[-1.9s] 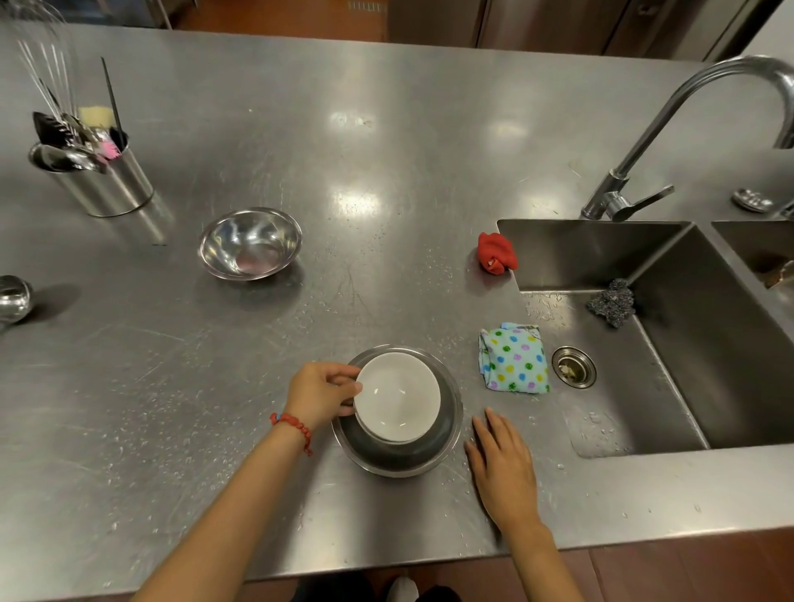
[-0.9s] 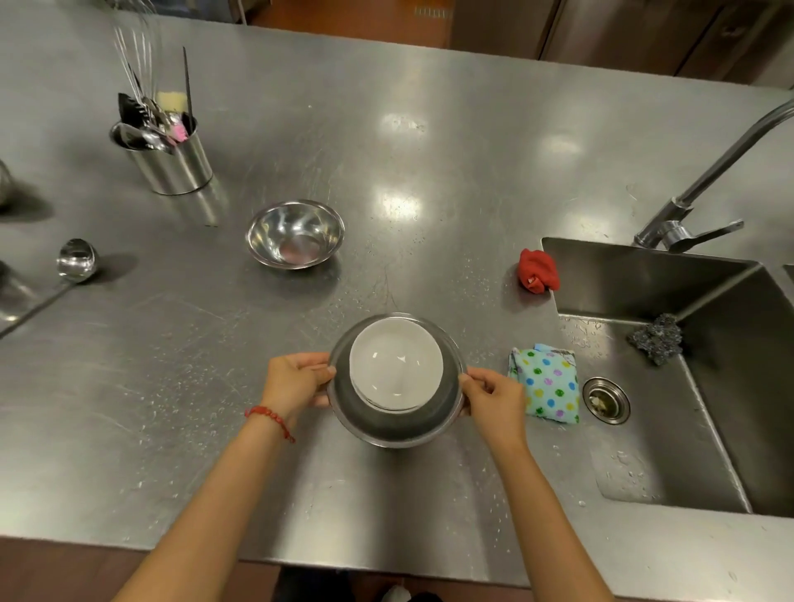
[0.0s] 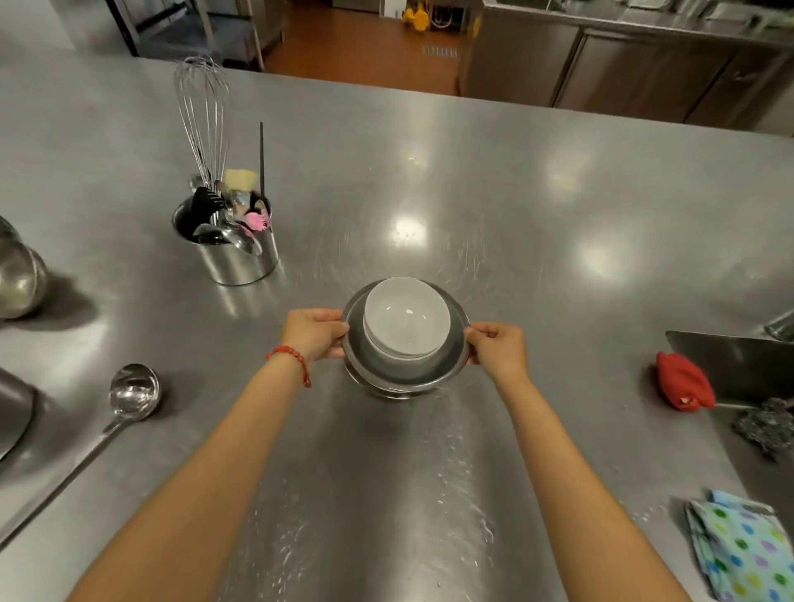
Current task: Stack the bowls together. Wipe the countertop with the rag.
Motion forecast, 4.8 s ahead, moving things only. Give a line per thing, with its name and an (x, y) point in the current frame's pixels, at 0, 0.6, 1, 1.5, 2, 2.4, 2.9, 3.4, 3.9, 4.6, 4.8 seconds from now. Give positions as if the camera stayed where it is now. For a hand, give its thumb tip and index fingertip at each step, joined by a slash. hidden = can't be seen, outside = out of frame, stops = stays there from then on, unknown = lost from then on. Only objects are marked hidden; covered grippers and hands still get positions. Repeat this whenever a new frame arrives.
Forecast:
polka-dot rag: (742, 550) (742, 550) (742, 550) (742, 550) (731, 549) (732, 580) outside (594, 528) (627, 516) (618, 429) (607, 378)
left hand: (346, 331)/(347, 322) (347, 341)/(344, 331) (345, 330)/(340, 322) (567, 485)/(543, 465) (729, 581)/(661, 568) outside/(616, 588) outside outside outside/(512, 566) (546, 527)/(511, 514) (548, 512)/(509, 514)
right hand: (469, 335)/(459, 337) (457, 339)/(448, 345) (468, 351)/(466, 347) (648, 487)/(642, 474) (761, 544)/(776, 531) (745, 566)/(757, 566) outside/(642, 600) (562, 539)/(562, 493) (602, 529)/(596, 490) (600, 438)/(595, 409) (588, 384)/(585, 358)

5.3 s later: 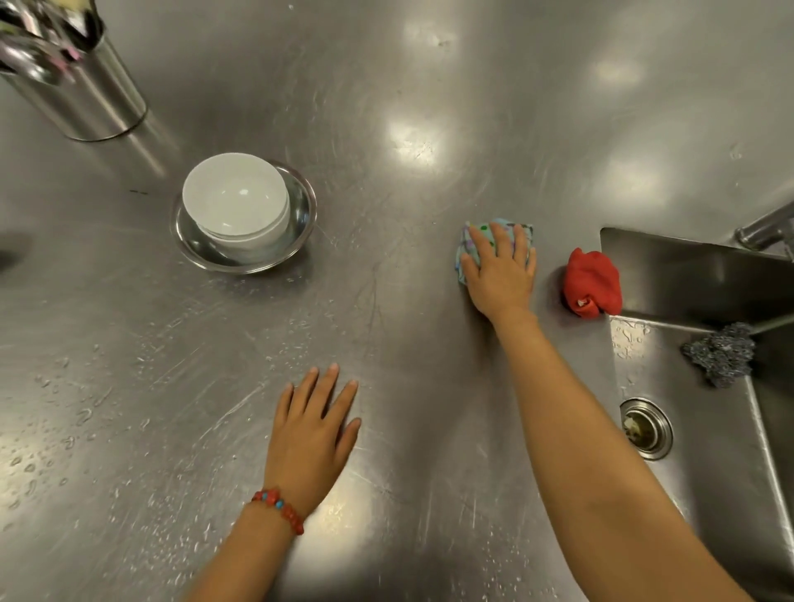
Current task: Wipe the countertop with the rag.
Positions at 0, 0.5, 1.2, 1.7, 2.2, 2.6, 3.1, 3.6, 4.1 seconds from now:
polka-dot rag: (495, 253) (405, 304) (357, 274) (303, 334) (275, 329) (256, 316) (173, 376) (106, 392) (87, 358)
left hand: (358, 399)/(346, 406) (332, 399)/(324, 401) (282, 407)/(278, 414) (279, 428)/(271, 409) (190, 444)/(198, 444) (144, 482)/(160, 448) (96, 503)/(121, 469) (70, 492)/(87, 452) outside/(34, 439)
right hand: (467, 255)/(474, 227) (384, 321)/(380, 288) (342, 290)/(335, 257) (288, 362)/(280, 326) (262, 348)/(258, 311) (246, 323)/(254, 287) (174, 387)/(182, 349) (110, 413)/(123, 372) (94, 374)/(104, 332)

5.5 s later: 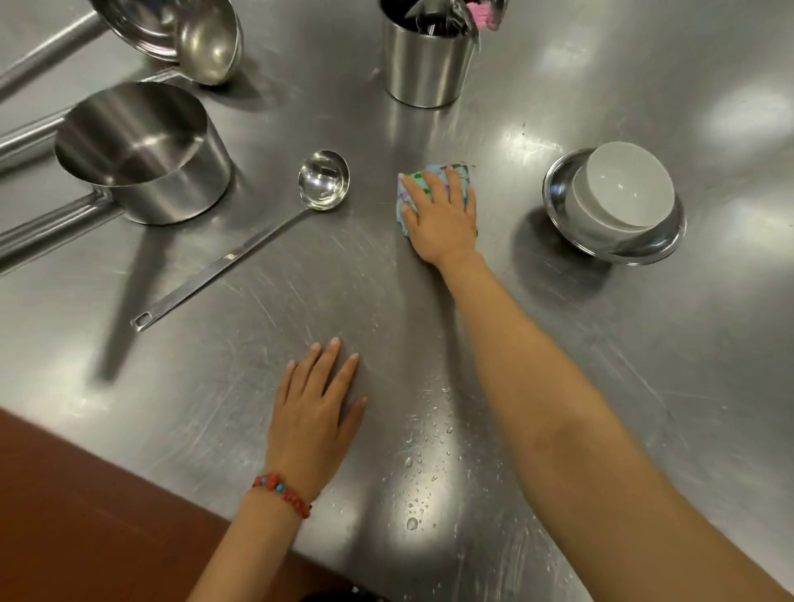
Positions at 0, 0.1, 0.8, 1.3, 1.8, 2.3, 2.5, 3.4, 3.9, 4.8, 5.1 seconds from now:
polka-dot rag: (434, 199) (423, 221) (385, 366) (438, 365) (522, 486) (548, 573) outside (652, 576) outside outside outside
left hand: (364, 391)/(347, 369) (368, 388)/(349, 370) (326, 430)/(314, 398) (328, 451)/(315, 412) (327, 457)/(315, 418) (409, 553)/(394, 503) (437, 555)/(422, 506) (571, 581)/(563, 529) (628, 601)/(613, 550) outside/(753, 588) outside/(753, 586)
right hand: (408, 204)/(408, 177) (396, 229)/(393, 196) (360, 395)/(354, 354) (402, 382)/(402, 343) (480, 492)/(489, 446) (508, 582)/(512, 530) outside/(633, 555) (615, 587)/(608, 533) outside outside outside

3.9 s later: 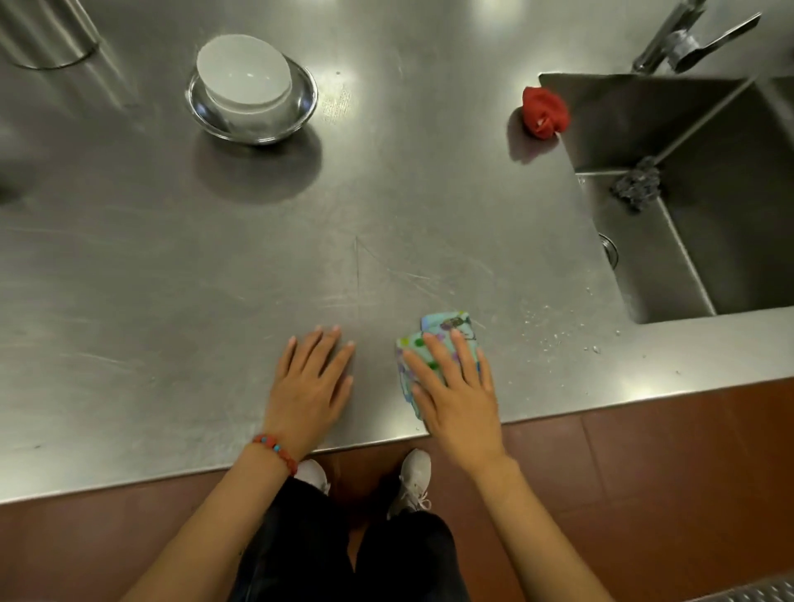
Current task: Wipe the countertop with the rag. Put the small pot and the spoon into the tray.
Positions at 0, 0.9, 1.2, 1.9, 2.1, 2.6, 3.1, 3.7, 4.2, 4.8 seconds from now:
polka-dot rag: (438, 357) (592, 330) (576, 314) (554, 224) (543, 194) (529, 187) (554, 192) (558, 201) (558, 201) hidden
left hand: (347, 374)/(344, 351) (452, 344)/(444, 324) (454, 342)/(444, 323) (467, 294)/(449, 279) (465, 294)/(448, 278) (466, 292)/(448, 277) (464, 294)/(448, 280) (418, 297)/(397, 284) (183, 385)/(176, 368) outside
right hand: (417, 380)/(410, 349) (562, 338)/(563, 310) (555, 325)/(548, 298) (531, 235)/(527, 212) (518, 206)/(514, 184) (508, 202)/(504, 180) (534, 201)/(532, 176) (456, 282)/(451, 253) (283, 345)/(277, 310) outside

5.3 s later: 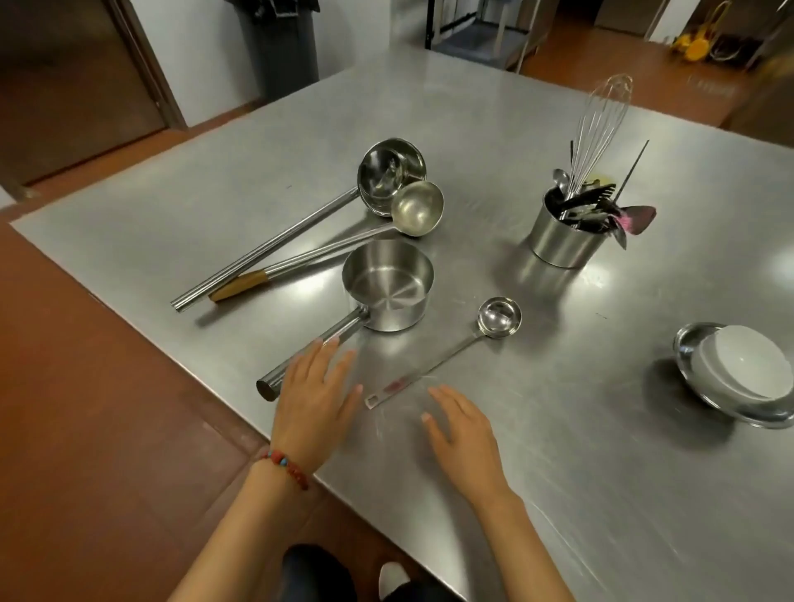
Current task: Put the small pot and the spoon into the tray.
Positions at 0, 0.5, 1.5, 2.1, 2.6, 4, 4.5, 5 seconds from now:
small steel saucepan: (388, 284) (386, 283) (387, 284) (384, 282) (362, 230) outside outside outside
small steel ladle-shaped spoon: (457, 350) (457, 350) (443, 357) (441, 369) (431, 343) outside outside outside
left hand: (357, 385)/(348, 364) (327, 338)/(329, 345) (334, 340)/(335, 354) (346, 347)/(343, 361) (316, 329)/(325, 342) outside outside outside
right hand: (424, 414)/(428, 384) (400, 392)/(412, 384) (410, 383)/(411, 396) (434, 403)/(418, 404) (420, 377)/(411, 376) outside outside outside

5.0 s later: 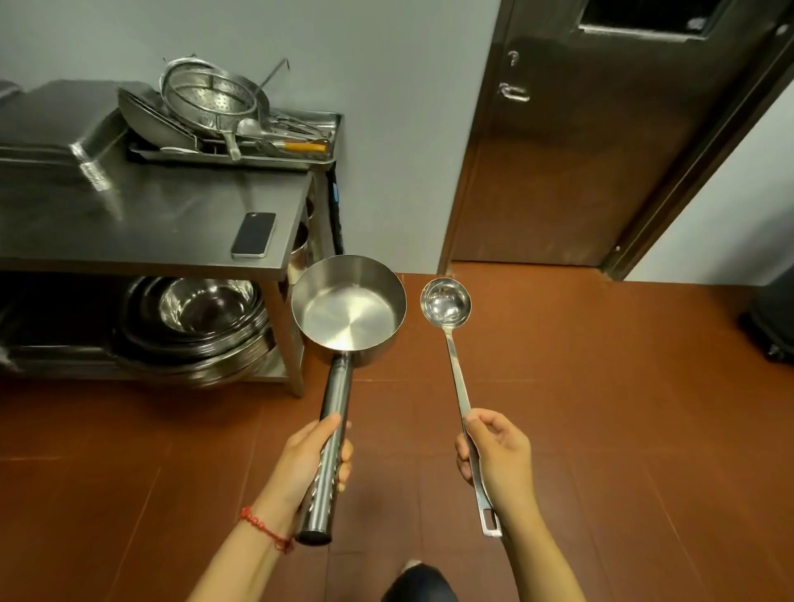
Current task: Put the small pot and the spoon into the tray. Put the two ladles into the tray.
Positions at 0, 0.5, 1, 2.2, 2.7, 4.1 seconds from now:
small steel saucepan: (349, 308) (404, 145) (358, 72) (250, 32) (242, 41) (254, 57)
small steel ladle-shaped spoon: (459, 377) (469, 196) (405, 119) (314, 84) (307, 95) (324, 102)
left hand: (343, 415)/(354, 426) (396, 237)/(404, 247) (362, 148)/(367, 163) (265, 97)/(274, 102) (257, 98)/(269, 108) (300, 165)/(283, 173)
right hand: (462, 416)/(458, 424) (471, 228)/(470, 231) (412, 147)/(410, 149) (323, 109)/(323, 112) (316, 121)/(317, 123) (306, 140)/(297, 141)

